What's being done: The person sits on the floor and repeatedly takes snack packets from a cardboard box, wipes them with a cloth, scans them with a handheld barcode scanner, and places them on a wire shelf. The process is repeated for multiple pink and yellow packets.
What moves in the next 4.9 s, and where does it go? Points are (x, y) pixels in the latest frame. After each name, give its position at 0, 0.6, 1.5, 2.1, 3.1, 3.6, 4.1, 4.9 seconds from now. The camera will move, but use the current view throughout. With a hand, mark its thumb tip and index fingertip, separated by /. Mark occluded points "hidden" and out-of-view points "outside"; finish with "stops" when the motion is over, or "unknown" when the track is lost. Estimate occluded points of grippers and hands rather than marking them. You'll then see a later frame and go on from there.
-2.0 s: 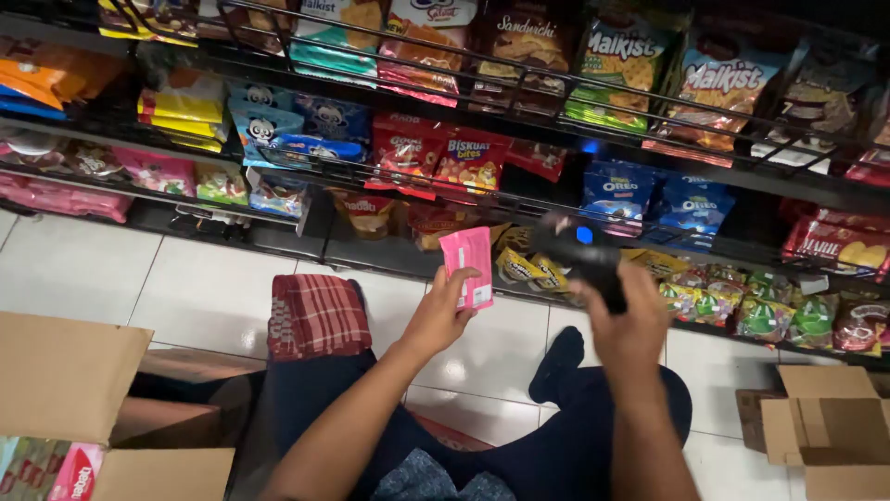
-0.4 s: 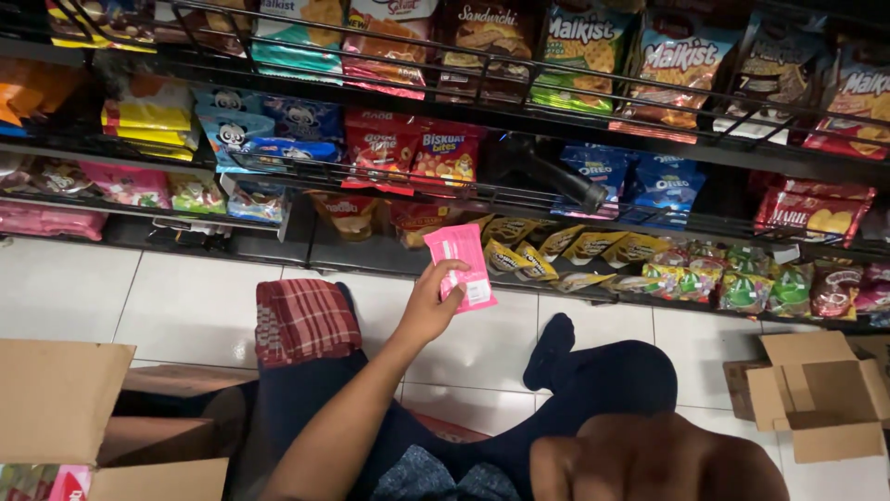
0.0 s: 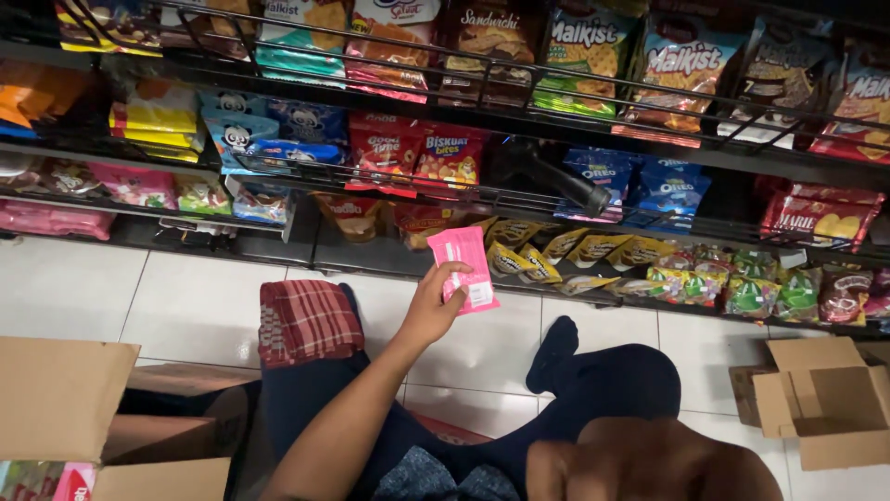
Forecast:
pink Nabati wafer packet: (463, 269) (460, 268) (509, 295) (530, 273) outside outside outside outside
left hand: (463, 291)/(467, 272) (462, 292)/(453, 252) (449, 278)/(448, 261) (460, 253)/(471, 250) outside outside outside outside

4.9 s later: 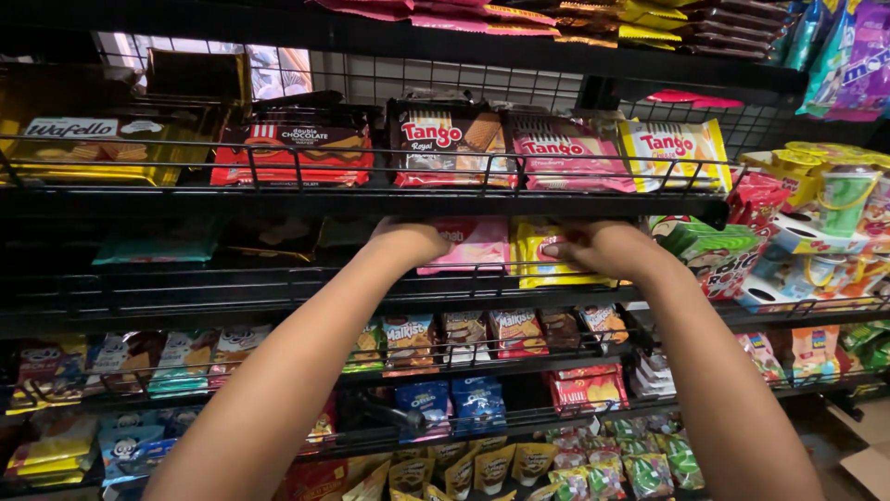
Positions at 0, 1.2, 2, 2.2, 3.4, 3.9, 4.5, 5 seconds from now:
red plaid cloth: outside outside outside outside (312, 465) (433, 462) (382, 467) (459, 446)
pink Nabati wafer packet: hidden outside outside outside outside (383, 476) (400, 472) (401, 478)
left hand: (449, 243)/(435, 234) (456, 433)/(455, 398) outside outside outside (372, 454)/(410, 445) (375, 461)/(421, 461) (391, 460)/(404, 454)
right hand: (549, 253)/(552, 224) (496, 410)/(483, 399) outside/(286, 489) outside/(284, 488) (361, 458)/(363, 448) (459, 465)/(461, 438) outside/(396, 475) (483, 472)/(482, 450)

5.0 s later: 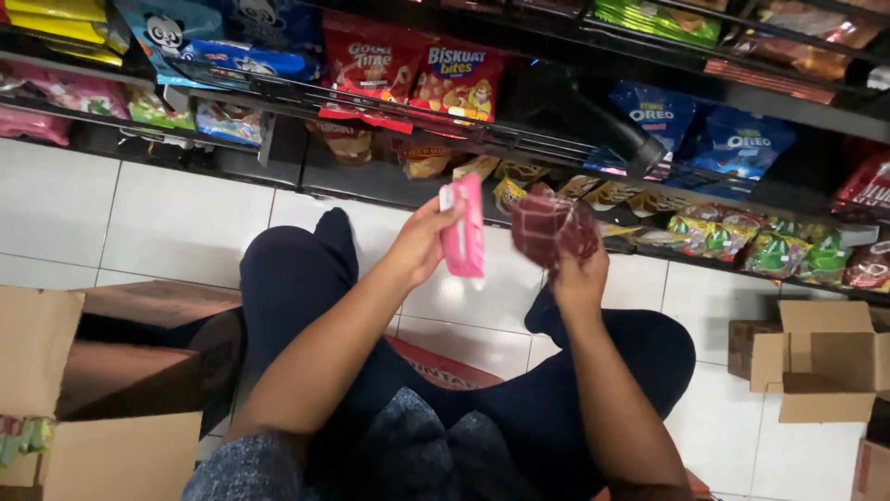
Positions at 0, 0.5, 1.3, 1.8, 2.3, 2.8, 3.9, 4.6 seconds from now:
black handheld barcode scanner: (598, 118) (598, 118) (598, 118) (593, 88) (574, 257) (534, 239) (524, 258) (533, 254)
red plaid cloth: (552, 228) (479, 247) (292, 276) stops
pink Nabati wafer packet: (463, 225) (462, 216) (503, 272) (500, 251) (479, 239) (474, 271) (455, 247) (465, 223)
left hand: (454, 199)/(467, 190) (434, 188)/(474, 195) (491, 264)/(498, 253) (498, 220)/(507, 223) (481, 218)/(481, 213) (492, 247)/(493, 229) (451, 238)/(466, 210) (467, 219)/(460, 195)
right hand: (553, 243)/(560, 220) (494, 273)/(468, 231) (359, 297)/(353, 244) (589, 122)/(634, 86) (555, 253)/(582, 232) (515, 271)/(517, 243) (532, 281)/(530, 254) (533, 244)/(514, 250)

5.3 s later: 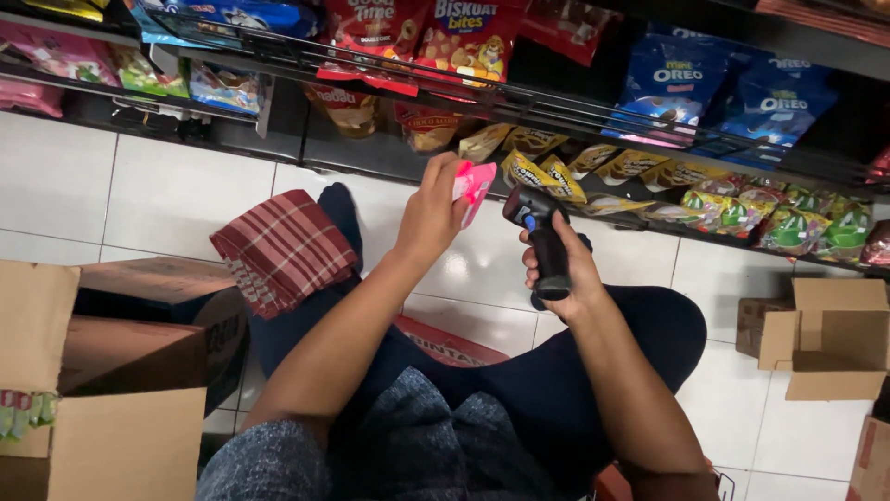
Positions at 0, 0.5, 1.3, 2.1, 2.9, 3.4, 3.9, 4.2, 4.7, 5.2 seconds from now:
black handheld barcode scanner: (540, 237) (544, 231) (586, 223) (577, 228) (575, 219) (531, 250) (547, 254) (659, 184) (633, 49) (633, 102)
pink Nabati wafer packet: (473, 188) (474, 203) (524, 215) (526, 231) (488, 186) (468, 177) (479, 171) (498, 175) (520, 194) (500, 205)
left hand: (465, 201)/(464, 162) (453, 183)/(450, 175) (493, 222)/(482, 222) (497, 255)/(508, 204) (467, 233)/(493, 181) (453, 215)/(475, 160) (462, 227)/(476, 165) (481, 220)/(492, 168) (504, 223)/(489, 151) (490, 223)/(480, 193)
right hand: (561, 214)/(526, 238) (536, 241)/(529, 237) (573, 244)/(557, 221) (569, 255)/(566, 234) (556, 248)/(569, 213) (523, 274)/(528, 253) (538, 283)/(551, 251) (624, 224)/(662, 194) (602, 78)/(646, 21) (485, 270)/(508, 219)

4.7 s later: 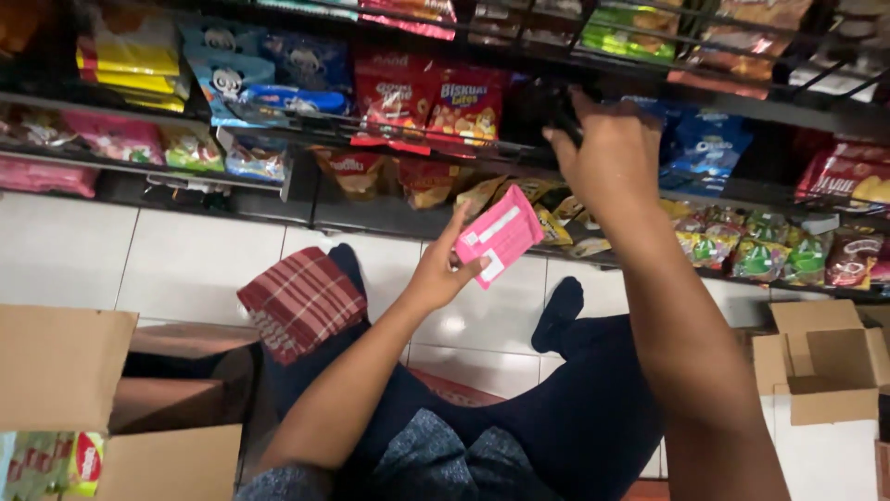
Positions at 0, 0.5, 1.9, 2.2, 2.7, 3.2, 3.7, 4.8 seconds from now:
black handheld barcode scanner: (559, 111) (561, 148) (561, 148) (561, 148) (561, 148) (561, 148) (561, 148) hidden
pink Nabati wafer packet: (498, 235) (483, 247) outside outside outside outside outside outside
left hand: (487, 262)/(467, 202) (476, 263)/(465, 239) outside outside outside outside outside outside
right hand: (547, 135)/(573, 91) (474, 305)/(490, 257) outside outside outside outside outside outside

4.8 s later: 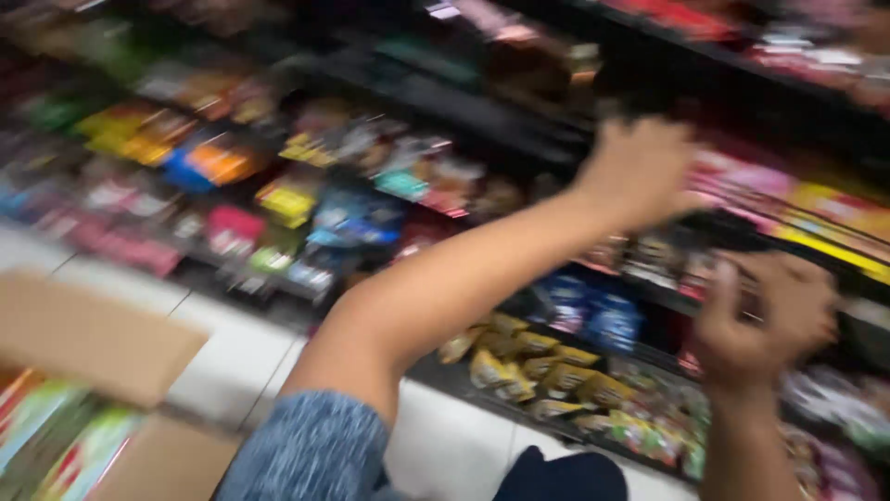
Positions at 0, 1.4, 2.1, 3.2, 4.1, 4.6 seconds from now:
pink Nabati wafer packet: hidden (157, 471) (73, 335) (359, 413) outside (471, 473)
left hand: (696, 213)/(686, 156) outside (60, 399)/(33, 359) (347, 441)/(336, 398) outside (467, 500)/(465, 480)
right hand: (726, 275)/(723, 268) (349, 429)/(343, 423) outside/(157, 485) (396, 340)/(391, 337) (418, 304)/(414, 301) (337, 397)/(340, 364)

